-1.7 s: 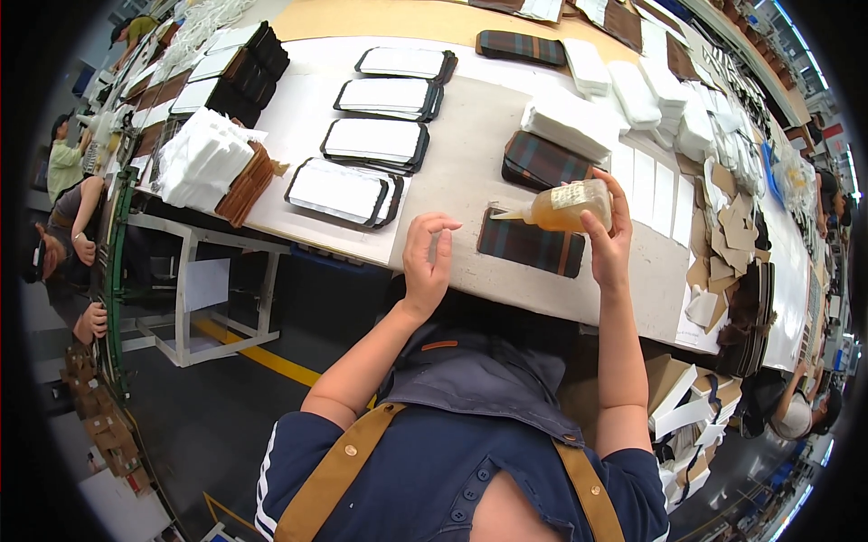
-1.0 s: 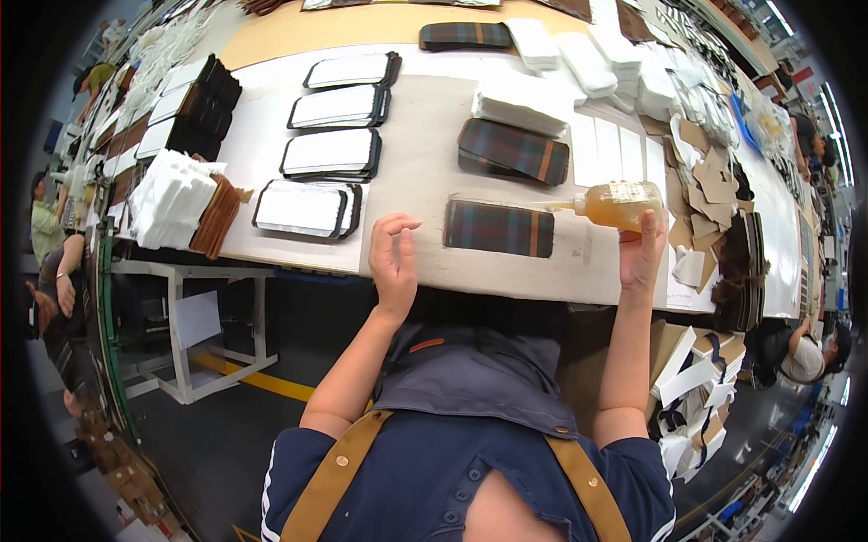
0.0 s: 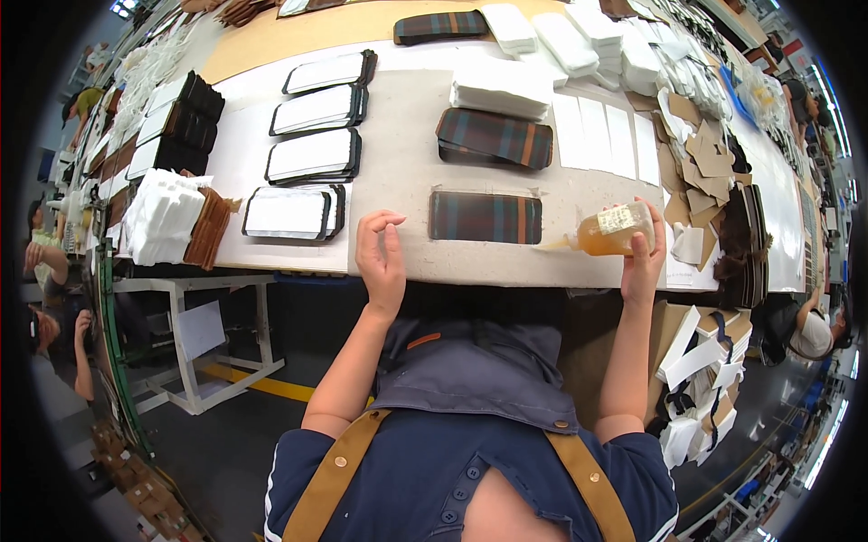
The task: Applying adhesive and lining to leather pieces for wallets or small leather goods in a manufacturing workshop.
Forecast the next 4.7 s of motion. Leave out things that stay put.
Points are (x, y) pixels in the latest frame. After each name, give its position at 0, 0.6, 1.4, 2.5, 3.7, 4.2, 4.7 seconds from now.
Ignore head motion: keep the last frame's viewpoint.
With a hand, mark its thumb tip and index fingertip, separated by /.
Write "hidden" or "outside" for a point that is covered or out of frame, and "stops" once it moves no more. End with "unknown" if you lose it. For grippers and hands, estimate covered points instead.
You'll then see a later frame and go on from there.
glue squeeze bottle: (612, 230) (598, 287) (520, 285) (679, 252) stops
white padding sheet: (503, 77) (503, 77) (503, 77) (503, 77) (478, 220) (496, 224) (485, 214)
left hand: (391, 225)/(399, 221) (390, 224)/(399, 220) (393, 224)/(401, 220) (394, 227)/(403, 236) (465, 216)/(483, 205) (454, 221)/(459, 224) (445, 219)/(427, 217)
right hand: (633, 233)/(639, 201) (599, 305)/(634, 282) (501, 314)/(558, 280) (545, 127)/(545, 105) (511, 260)/(524, 224) (535, 229)/(534, 231) (519, 221)/(537, 220)

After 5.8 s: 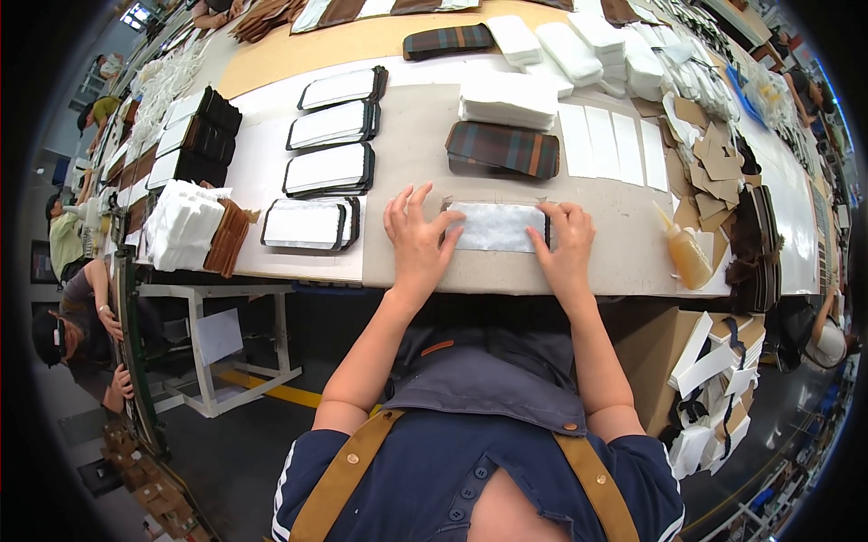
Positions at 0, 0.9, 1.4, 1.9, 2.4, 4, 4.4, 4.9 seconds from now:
white card strip: (576, 140) (576, 140) (576, 140) (529, 186) (484, 213) (493, 227) stops
left hand: (458, 230)/(460, 216) (476, 280)/(470, 227) (441, 246)/(422, 211) (428, 218)/(417, 189) (458, 206)/(457, 199) (447, 240)/(447, 222) stops
right hand: (531, 229)/(543, 217) (509, 276)/(527, 217) (586, 174)/(586, 161) (598, 204)/(592, 199) (511, 239)/(523, 186) (514, 250)/(516, 212) (530, 231)/(532, 200) (543, 231)/(537, 202)

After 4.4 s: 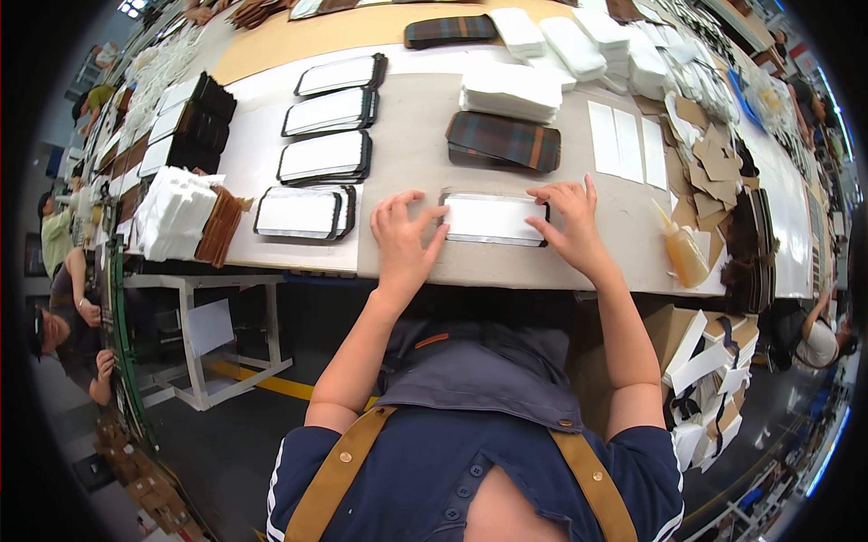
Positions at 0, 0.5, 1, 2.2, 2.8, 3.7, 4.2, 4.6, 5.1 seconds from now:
glue squeeze bottle: (685, 253) (685, 253) (685, 253) (685, 253) (685, 253) (685, 253) (684, 255) (687, 255) (646, 240)
plaid leather piece: (494, 220) (494, 220) (494, 220) (337, 105) (331, 111) stops
white padding sheet: (494, 224) (494, 224) (494, 224) (337, 104) hidden hidden hidden hidden hidden
white card strip: (494, 218) (493, 217) (493, 215) (337, 105) (328, 111) stops
plaid leather piece: (503, 140) (503, 140) (503, 140) (503, 140) (506, 138) (494, 217) stops
left hand: (443, 228)/(444, 210) (443, 228)/(442, 210) (500, 263)/(487, 207) (291, 92)/(295, 94) (346, 171)/(336, 148) (457, 251)/(455, 217) (459, 246)/(457, 219) (522, 239)/(530, 221) (528, 238)/(535, 220)
right hand: (529, 224)/(532, 193) (542, 224)/(537, 195) (484, 268)/(497, 209) (534, 174)/(534, 150) (537, 163)/(538, 161) (533, 243)/(529, 233) (699, 264)/(720, 262) (693, 268)/(706, 260) (667, 254)/(678, 235)

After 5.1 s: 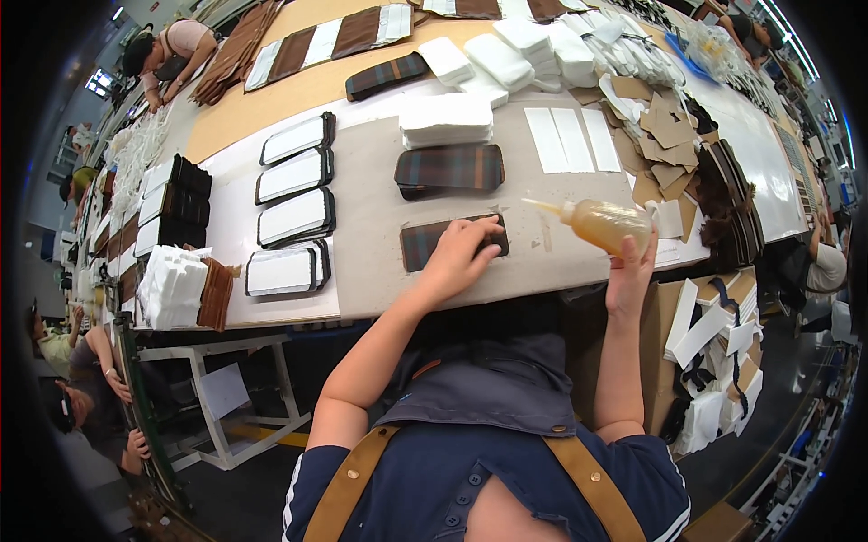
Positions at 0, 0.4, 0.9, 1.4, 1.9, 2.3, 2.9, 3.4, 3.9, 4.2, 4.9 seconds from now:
glue squeeze bottle: (606, 226) (565, 238) (557, 238) (523, 250) (466, 259) (486, 211) (510, 176) (484, 176) (454, 185) (454, 187) (536, 180)
left hand: (493, 254)/(496, 235) (396, 251)/(398, 241) (400, 255)/(400, 247) (401, 255)/(401, 246) (397, 253)/(398, 245) (386, 254)/(387, 244) (376, 253)/(377, 244) (381, 254)/(376, 271) (382, 253)/(375, 259) (384, 253)/(377, 259) (383, 252)/(385, 254)
right hand: (630, 234)/(641, 212) (566, 249)/(601, 218) (557, 252)/(592, 220) (518, 265)/(555, 228) (466, 278)/(495, 236) (519, 220)/(529, 186) (539, 163)/(521, 155) (508, 169)/(515, 144) (473, 185)/(482, 152) (472, 186)/(479, 153) (585, 169)/(557, 154)

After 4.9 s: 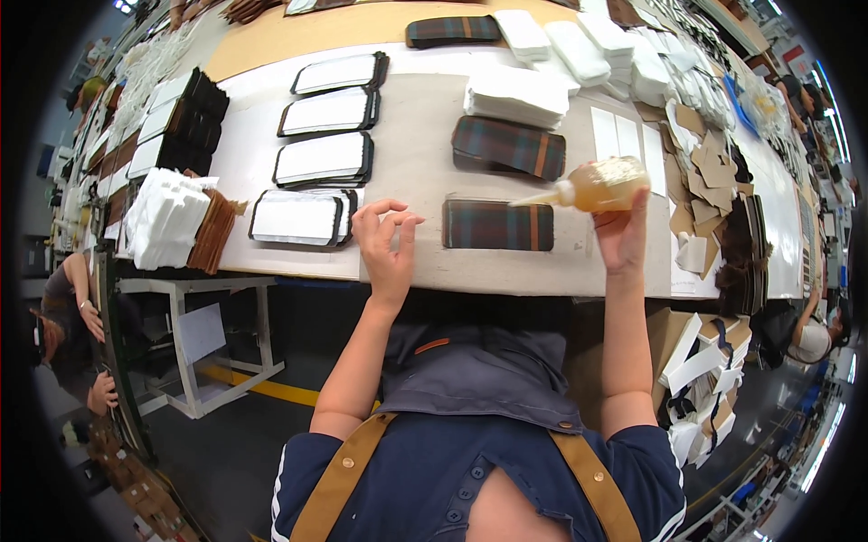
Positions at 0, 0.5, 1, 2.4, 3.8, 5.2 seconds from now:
glue squeeze bottle: (601, 186) (621, 193) (616, 203) (571, 296) (680, 259) (680, 259)
white padding sheet: (518, 88) (518, 88) (518, 88) (518, 88) (518, 88) (489, 186)
left hand: (418, 219)/(418, 221) (477, 264)/(470, 231) (476, 264)/(468, 233) (399, 225)/(413, 214) (410, 217)/(413, 217) (494, 201)/(505, 184)
right hand: (645, 187)/(614, 162) (639, 193)/(644, 170) (633, 202)/(640, 177) (560, 318)/(607, 288) (580, 144)/(577, 123) (507, 229)/(507, 215)

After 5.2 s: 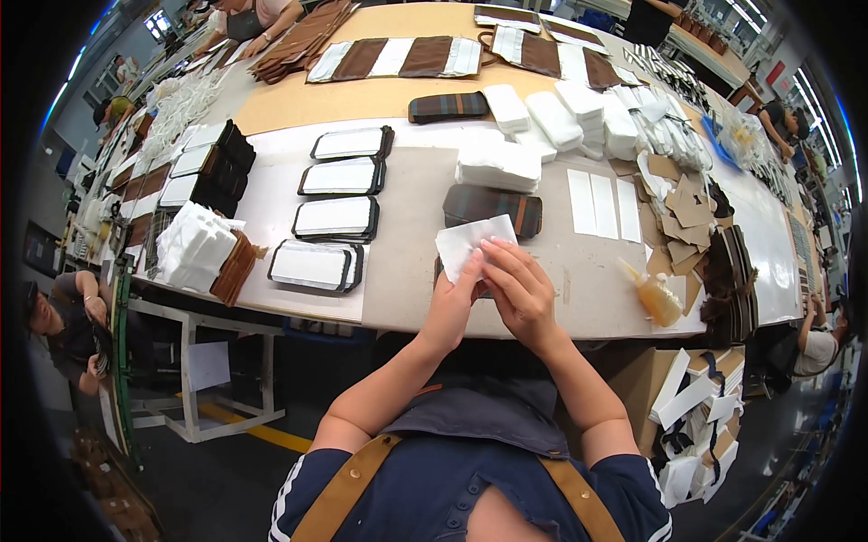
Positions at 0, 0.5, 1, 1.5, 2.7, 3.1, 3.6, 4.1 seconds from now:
white padding sheet: (473, 244) (497, 271) (496, 271) (485, 278) stops
left hand: (476, 255)/(488, 242) (469, 261)/(489, 256) (456, 273)/(463, 278) (446, 283)/(432, 281) (445, 284)/(449, 272) (440, 285)/(444, 273) (496, 315)/(496, 284) (496, 318)/(496, 287)
right hand: (487, 278)/(485, 265) (532, 279)/(520, 274) (532, 274)/(529, 277) (512, 287)/(530, 284) (513, 288)/(519, 269) (514, 287)/(520, 270) (512, 288)/(520, 270) (512, 305)/(522, 271)

